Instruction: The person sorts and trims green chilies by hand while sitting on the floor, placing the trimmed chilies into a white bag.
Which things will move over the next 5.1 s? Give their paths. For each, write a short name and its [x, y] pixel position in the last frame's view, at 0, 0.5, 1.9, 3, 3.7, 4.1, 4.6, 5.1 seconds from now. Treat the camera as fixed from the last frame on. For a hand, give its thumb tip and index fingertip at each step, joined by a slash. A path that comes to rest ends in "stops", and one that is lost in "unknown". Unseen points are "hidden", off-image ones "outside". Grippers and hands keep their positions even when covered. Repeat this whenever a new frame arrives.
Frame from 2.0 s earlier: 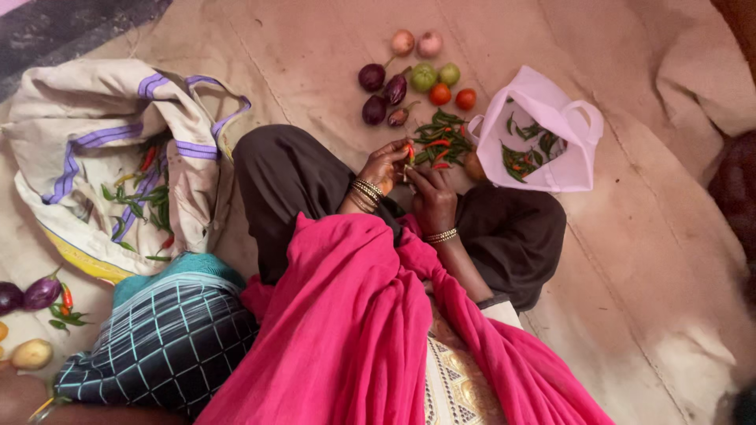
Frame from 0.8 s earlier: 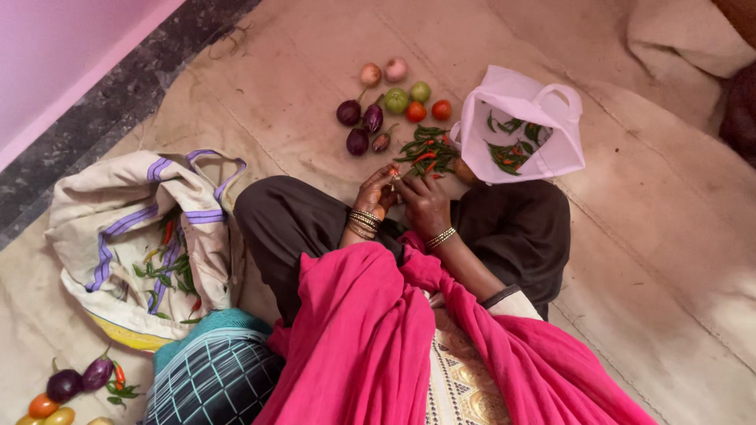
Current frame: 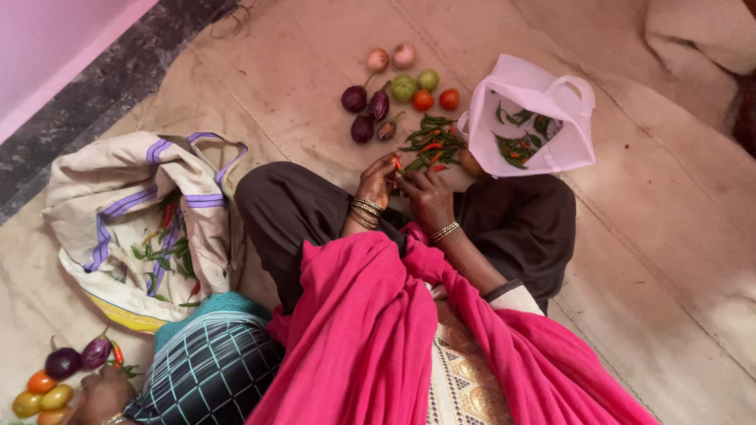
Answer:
red chili: [397, 163] [402, 162] [411, 163] [443, 163] hidden hidden hidden hidden
small checkered cloth: hidden hidden hidden [454, 177] [444, 182] [421, 171] [415, 181] [413, 180]
left hand: [393, 161]/[397, 153] [396, 165]/[400, 154] [406, 169]/[407, 156] [417, 175]/[417, 175] [406, 159]/[408, 151] [406, 171]/[409, 158] stops
right hand: [412, 191]/[397, 177] [416, 177]/[405, 162] [409, 192]/[400, 177] [458, 171]/[463, 156] [448, 169]/[449, 161] [425, 164]/[426, 149] [421, 183]/[407, 166] [420, 174]/[405, 159]

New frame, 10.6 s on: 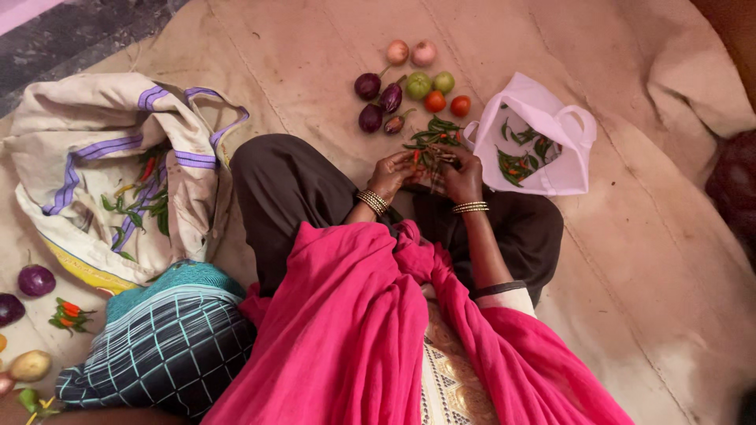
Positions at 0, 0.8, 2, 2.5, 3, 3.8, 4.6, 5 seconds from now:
small checkered cloth: [436, 172] hidden [500, 168] [506, 166] [513, 164] hidden hidden hidden
left hand: [414, 169]/[418, 153] [414, 164]/[419, 152] [485, 158]/[493, 148] [503, 158]/[504, 154] [504, 148]/[500, 144] [404, 152]/[408, 147] stops
right hand: [444, 165]/[436, 147] [432, 164]/[424, 147] [493, 164]/[497, 154] [518, 160]/[517, 158] [512, 154]/[519, 147] [425, 165]/[417, 146] [425, 164]/[411, 149] [430, 175]/[419, 157]

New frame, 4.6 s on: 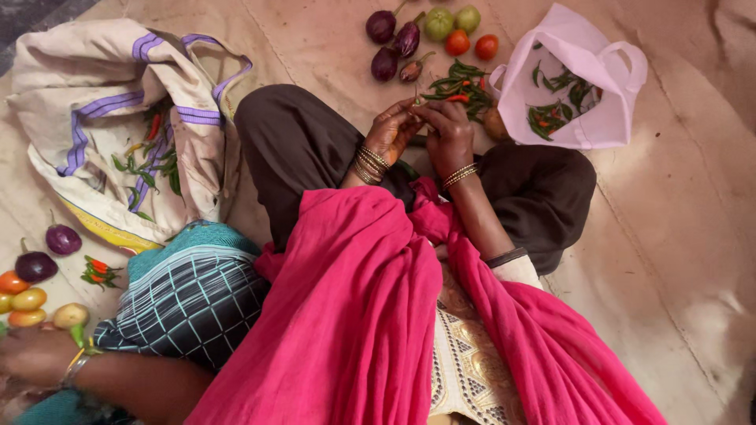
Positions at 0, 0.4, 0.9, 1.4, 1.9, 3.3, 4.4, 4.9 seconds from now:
green chili: [417, 103] [416, 108] [416, 105] [420, 110] [417, 113] [415, 121] stops
right hand: [433, 124]/[417, 107] [438, 136]/[426, 116] [433, 131]/[417, 115] [436, 129]/[431, 108] [433, 134]/[418, 116] [431, 151]/[415, 134] [421, 138]/[411, 121] [431, 153]/[420, 136]

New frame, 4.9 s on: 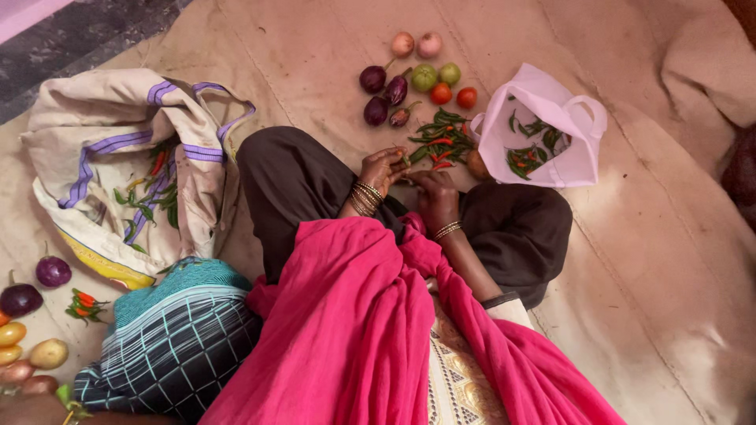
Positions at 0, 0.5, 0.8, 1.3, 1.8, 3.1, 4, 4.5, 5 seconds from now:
right hand: [422, 189]/[411, 174] [418, 177]/[406, 161] [422, 191]/[409, 175] [414, 184]/[402, 173] [410, 175]/[398, 154] [418, 176]/[408, 159] [415, 176]/[406, 160] [427, 175]/[424, 157] [413, 178]/[405, 167]

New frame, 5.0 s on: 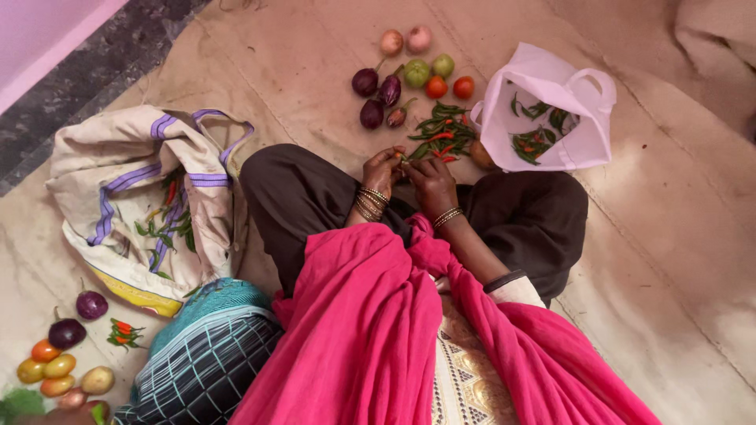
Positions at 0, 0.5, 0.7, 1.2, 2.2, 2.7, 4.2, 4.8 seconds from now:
green chili: [400, 158] [399, 152] [403, 155] [423, 131] hidden hidden hidden hidden
small checkered cloth: hidden hidden hidden [460, 167] [556, 144] [535, 153] [494, 189] [449, 186]
left hand: [397, 156]/[401, 151] [396, 153]/[401, 147] [400, 156]/[403, 147] [424, 130]/[430, 129] [542, 137]/[548, 130] [536, 144]/[542, 137] [496, 155]/[504, 135] [424, 159]/[426, 155]
right hand: [416, 177]/[406, 167] [418, 170]/[404, 152] [414, 172]/[405, 160] [468, 151]/[476, 143] [562, 139]/[566, 135] [551, 136]/[556, 133] [500, 152]/[504, 148] [447, 177]/[451, 158]

